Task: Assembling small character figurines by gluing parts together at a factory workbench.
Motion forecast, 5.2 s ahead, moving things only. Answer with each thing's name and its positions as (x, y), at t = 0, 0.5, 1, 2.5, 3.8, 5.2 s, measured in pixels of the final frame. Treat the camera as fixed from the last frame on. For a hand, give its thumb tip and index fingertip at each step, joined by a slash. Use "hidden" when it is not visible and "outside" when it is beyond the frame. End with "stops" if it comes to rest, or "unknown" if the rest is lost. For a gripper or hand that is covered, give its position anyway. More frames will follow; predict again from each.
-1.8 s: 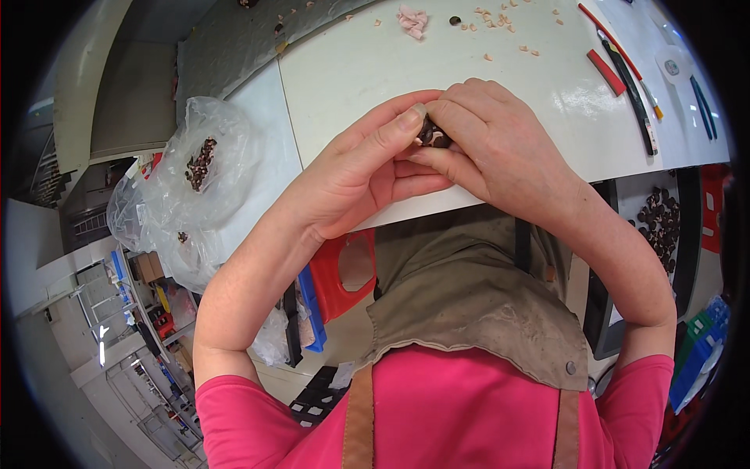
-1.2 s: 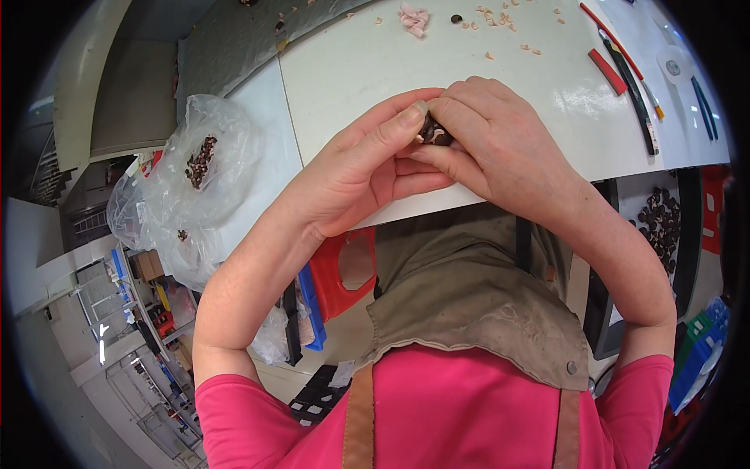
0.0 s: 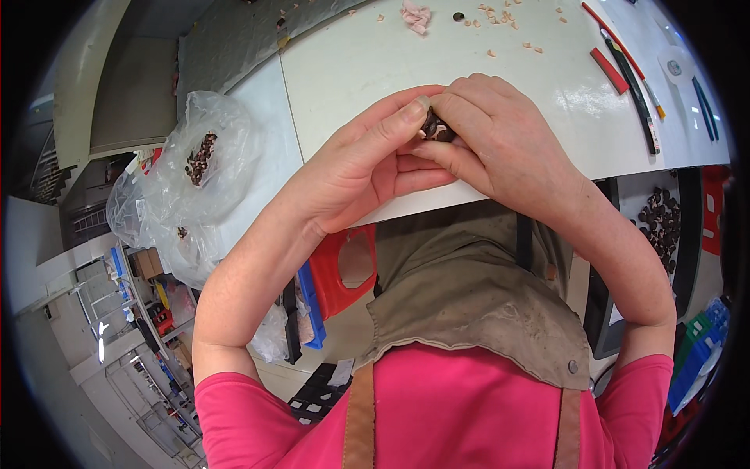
small brown-haired character figurine: (436, 128) (450, 256) (441, 268) (449, 267) (445, 267) (431, 279)
white glue bottle with needle tip: (674, 67) (674, 67) (674, 67) (674, 67) (699, 121) (538, 307)
left hand: (416, 96)/(445, 95) (436, 257)/(453, 195) (430, 272)/(448, 216) (453, 291)/(449, 240) (454, 298)/(444, 236) (438, 309)/(430, 253)
right hand: (428, 146)/(430, 111) (455, 270)/(446, 228) (451, 284)/(446, 244) (469, 264)/(460, 249) (687, 125)/(682, 106) (523, 340)/(556, 293)

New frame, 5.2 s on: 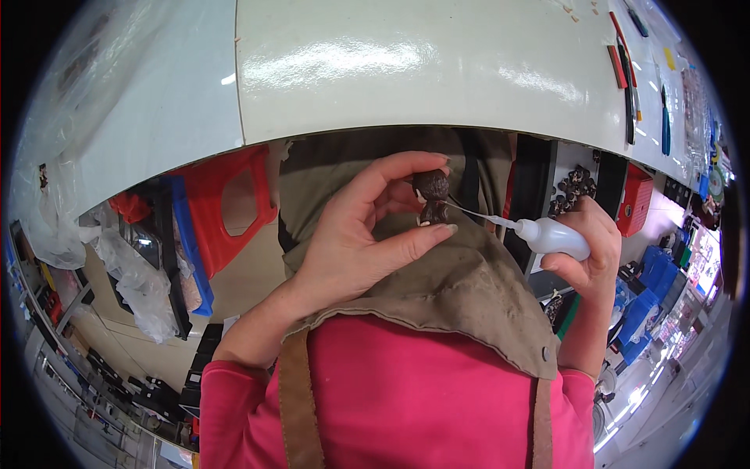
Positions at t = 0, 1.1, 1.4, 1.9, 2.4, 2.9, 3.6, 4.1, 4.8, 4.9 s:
small brown-haired character figurine: (431, 197) (420, 188) (449, 167) (542, 66) (524, 52) (534, 60) (539, 63) (539, 62) (542, 62) (535, 61)
white glue bottle with needle tip: (551, 237) (577, 224) (660, 109) (658, 64) (681, 75) stops
left hand: (438, 239)/(435, 160) (428, 230)/(420, 155) (458, 201)/(461, 133) (557, 33)/(532, 45) (566, 15)/(512, 13) (561, 13)/(521, 32) (551, 11)/(530, 35) (547, 11)/(535, 38) (553, 14)/(532, 44) (554, 15)/(534, 43)
right hand: (532, 274)/(556, 225) (565, 259)/(567, 210) (642, 109)/(638, 90) (652, 59)/(661, 62) (497, 75)/(529, 32) (519, 89)/(548, 53) (530, 88)/(556, 66) (529, 83)/(557, 65) (531, 84)/(563, 63) unknown

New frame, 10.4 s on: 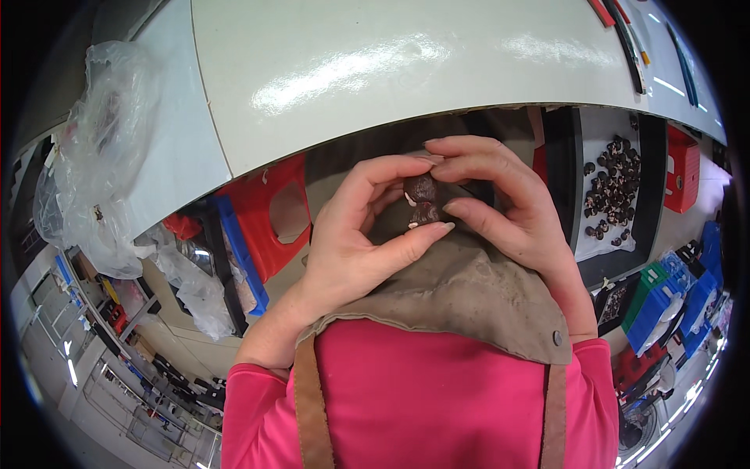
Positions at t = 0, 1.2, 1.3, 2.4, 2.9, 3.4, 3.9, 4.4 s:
left hand: (440, 236)/(422, 159) (434, 229)/(430, 169) (433, 228)/(429, 166) (349, 32)/outside unknown
right hand: (455, 209)/(444, 175) (457, 194)/(443, 174) (457, 193)/(441, 172) (614, 178)/(612, 166) (665, 146)/(656, 144) unknown

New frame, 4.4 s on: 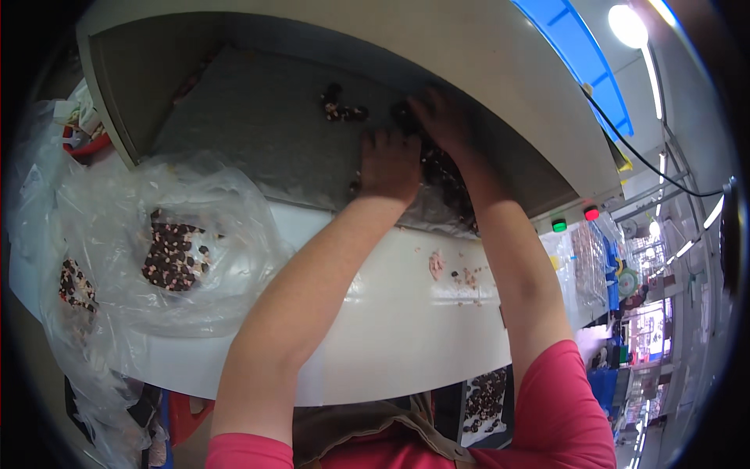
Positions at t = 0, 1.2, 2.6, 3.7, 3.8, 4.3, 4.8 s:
small brown-haired character figurine: hidden (496, 307) (434, 414) (434, 417) (433, 417) stops
left hand: (410, 163)/(403, 141) (441, 197)/(442, 182) (431, 417)/(431, 398) (427, 413)/(428, 404) (427, 414)/(428, 404) (430, 417)/(431, 407) (427, 410)/(429, 404)
right hand: (409, 104)/(419, 91) (513, 306)/(500, 285) (432, 432)/(444, 410) (436, 428)/(443, 410) (437, 427)/(442, 410) (444, 423)/(436, 412) (441, 421)/(428, 417)

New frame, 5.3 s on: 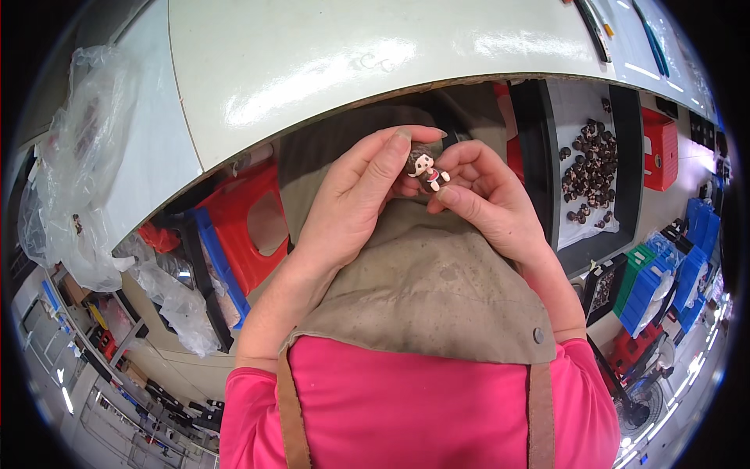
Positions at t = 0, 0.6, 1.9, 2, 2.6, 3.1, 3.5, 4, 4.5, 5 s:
left hand: (397, 130)/(432, 134) (400, 129)/(434, 133) (398, 143)/(421, 124) (400, 142)/(422, 118) (409, 147)/(417, 110) (409, 144)/(421, 111) (407, 140)/(425, 112) (407, 141)/(422, 109) (403, 141)/(421, 111) (399, 136)/(422, 114)
right hand: (444, 192)/(439, 165) (444, 187)/(442, 164) (441, 187)/(450, 159) (440, 187)/(453, 157) (434, 191)/(454, 135) (429, 192)/(439, 132) (427, 193)/(436, 129) (423, 197)/(427, 131) (419, 201)/(424, 131) (413, 206)/(418, 131)

